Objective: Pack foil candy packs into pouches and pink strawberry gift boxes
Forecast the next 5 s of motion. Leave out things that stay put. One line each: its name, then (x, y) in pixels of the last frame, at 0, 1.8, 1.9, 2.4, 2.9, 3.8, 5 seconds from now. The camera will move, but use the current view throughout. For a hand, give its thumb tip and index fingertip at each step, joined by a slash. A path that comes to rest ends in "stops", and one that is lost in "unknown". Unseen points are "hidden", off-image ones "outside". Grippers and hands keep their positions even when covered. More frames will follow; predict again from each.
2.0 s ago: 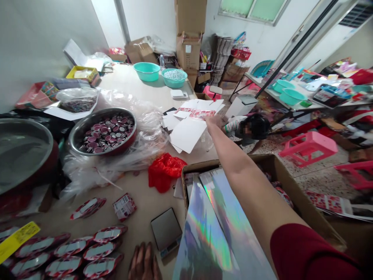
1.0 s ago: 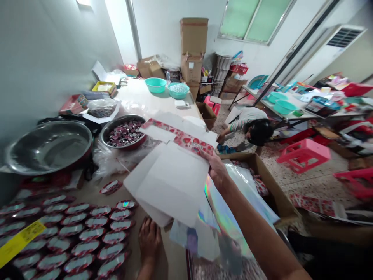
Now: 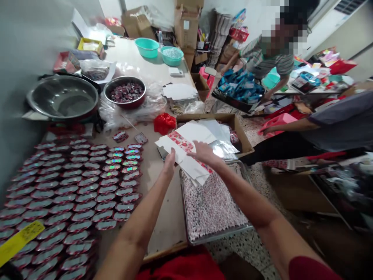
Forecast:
pink strawberry gift box: hidden outside outside (160, 236) (155, 249) (163, 242) (166, 265)
left hand: (174, 147)/(178, 150) outside outside (163, 242)/(159, 244) (153, 264)/(154, 260) (147, 256)/(154, 244) (140, 272)/(145, 257)
right hand: (186, 156)/(191, 143) outside/(138, 269) (137, 275)/(138, 259) (172, 240)/(185, 215) (176, 244)/(172, 236) (173, 225)/(167, 212) (173, 262)/(168, 239)

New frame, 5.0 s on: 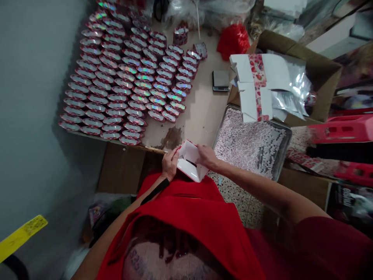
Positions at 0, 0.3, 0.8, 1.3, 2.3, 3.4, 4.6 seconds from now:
pink strawberry gift box: (191, 161) (186, 170) (175, 179) (174, 180) (200, 140) (204, 115) (204, 115)
pair of foil candy pouches: hidden hidden hidden hidden hidden (154, 112) (197, 109)
pair of foil candy pouches: hidden hidden hidden hidden hidden (172, 115) (211, 114)
left hand: (177, 152)/(179, 148) (172, 161)/(175, 156) (163, 174)/(166, 161) (163, 175)/(171, 158) (189, 154)/(203, 143) (160, 120)/(162, 110) (180, 111)/(179, 98)
right hand: (196, 162)/(195, 149) (190, 170)/(190, 159) (179, 180)/(177, 173) (179, 183)/(179, 172) (194, 162)/(183, 160) (168, 119)/(167, 105) (200, 116)/(200, 108)

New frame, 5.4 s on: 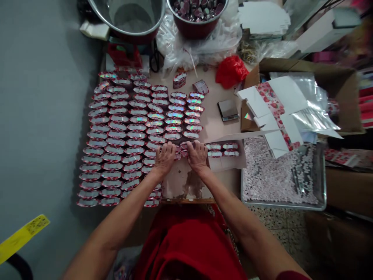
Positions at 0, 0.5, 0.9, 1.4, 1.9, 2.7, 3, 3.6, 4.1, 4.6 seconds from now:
pink strawberry gift box: (223, 153) (223, 153) (223, 153) (223, 153) (223, 153) (217, 173) (220, 171) (217, 169) (216, 180) (216, 183)
pair of foil candy pouches: (170, 151) (174, 150) (223, 165) (223, 163) (222, 160) (211, 180) (211, 180) (211, 180) hidden hidden
pair of foil candy pouches: (189, 149) (192, 148) (241, 166) (237, 161) (237, 160) (224, 182) (224, 182) (224, 182) hidden hidden
left hand: (173, 150)/(175, 144) (180, 154)/(174, 146) (224, 169)/(218, 156) (225, 169)/(219, 156) (222, 169)/(217, 154) (200, 170)/(195, 163) (213, 176)/(205, 161) (205, 168)/(202, 151) (208, 182)/(214, 167) (211, 201)/(213, 196)
right hand: (191, 150)/(187, 140) (193, 152)/(191, 142) (236, 172)/(239, 159) (237, 163)/(234, 156) (238, 160)/(234, 152) (234, 183)/(237, 172) (227, 180)/(235, 167) (228, 173)/(235, 156) (216, 196)/(218, 171) (216, 191)/(210, 170)

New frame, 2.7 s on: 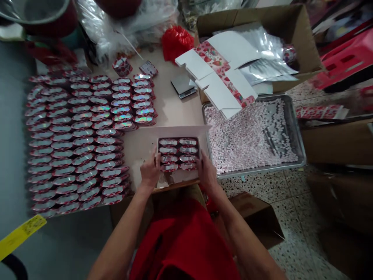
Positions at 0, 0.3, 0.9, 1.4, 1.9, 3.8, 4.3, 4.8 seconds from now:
pink strawberry gift box: (178, 154) (178, 151) (178, 150) (179, 161) (171, 163) (182, 155) (190, 147) (330, 227)
left hand: (157, 155)/(155, 149) (171, 157)/(162, 144) (165, 152)/(161, 136) (173, 166)/(175, 149) (178, 184)/(178, 178) (170, 165)/(167, 157) unknown
right hand: (199, 160)/(201, 148) (188, 158)/(194, 143) (192, 151)/(197, 132) (184, 178)/(179, 151) (175, 171)/(165, 151) (187, 169)/(184, 154) (196, 158)/(202, 140) (343, 266)/(320, 239)

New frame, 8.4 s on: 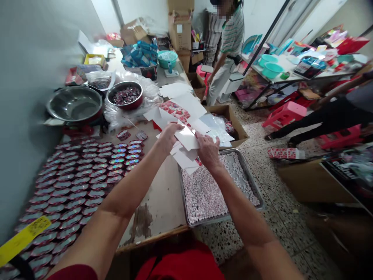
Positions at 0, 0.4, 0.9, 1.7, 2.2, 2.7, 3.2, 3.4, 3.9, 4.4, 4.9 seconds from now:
pink strawberry gift box: (178, 121) (135, 151) (127, 245) (150, 227) (146, 231) (150, 229) (151, 227) (151, 233) (156, 263) (156, 272) (131, 243)
left hand: (183, 123)/(181, 122) (88, 167)/(93, 159) (135, 255)/(128, 266) (149, 225)/(148, 222) (122, 232)/(122, 220) (137, 231)/(139, 218) (116, 237)/(126, 228) (114, 241)/(124, 237) (106, 273)/(116, 276) (105, 273)/outside outside/(58, 260)
right hand: (197, 143)/(196, 132) (155, 156)/(158, 157) (120, 213)/(123, 214) (161, 216)/(162, 205) (153, 222)/(149, 212) (157, 205)/(149, 204) (152, 217)/(145, 203) (153, 231)/(150, 212) (146, 261)/(149, 241) (155, 256)/(155, 250) outside

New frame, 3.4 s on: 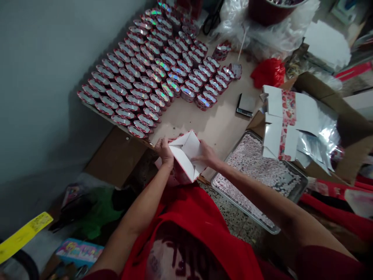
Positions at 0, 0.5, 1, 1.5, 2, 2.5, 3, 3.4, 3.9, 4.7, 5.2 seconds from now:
pink strawberry gift box: (184, 157) (188, 181) (187, 187) (226, 161) (215, 134) stops
pair of foil candy pouches: hidden hidden hidden hidden hidden (120, 122) (123, 118) (133, 115) (210, 127) (205, 121) (205, 121)
pair of foil candy pouches: hidden hidden hidden hidden hidden (135, 130) (144, 135) (219, 135) (224, 133) (219, 126) (219, 126)
pair of foil candy pouches: hidden hidden hidden hidden hidden hidden hidden hidden (142, 100) (125, 99) (127, 102)
left hand: (164, 137)/(171, 142) (161, 154)/(167, 163) (164, 154)/(166, 165) (200, 132)/(192, 110) (130, 130)/(137, 118) (119, 123)/(127, 115) (128, 124)/(132, 120) (135, 125)/(136, 108) (208, 132)/(215, 125) (124, 104)/(134, 100) (132, 111)/(137, 101)
right hand: (190, 159)/(194, 144) (192, 176)/(193, 164) (198, 180)/(193, 173) (250, 229)/(238, 230) (197, 157)/(195, 148) (135, 134)/(139, 124) (139, 140)/(145, 130) (214, 140)/(221, 129) (223, 133)/(221, 131) (147, 127)/(151, 113) (141, 123)/(145, 112)

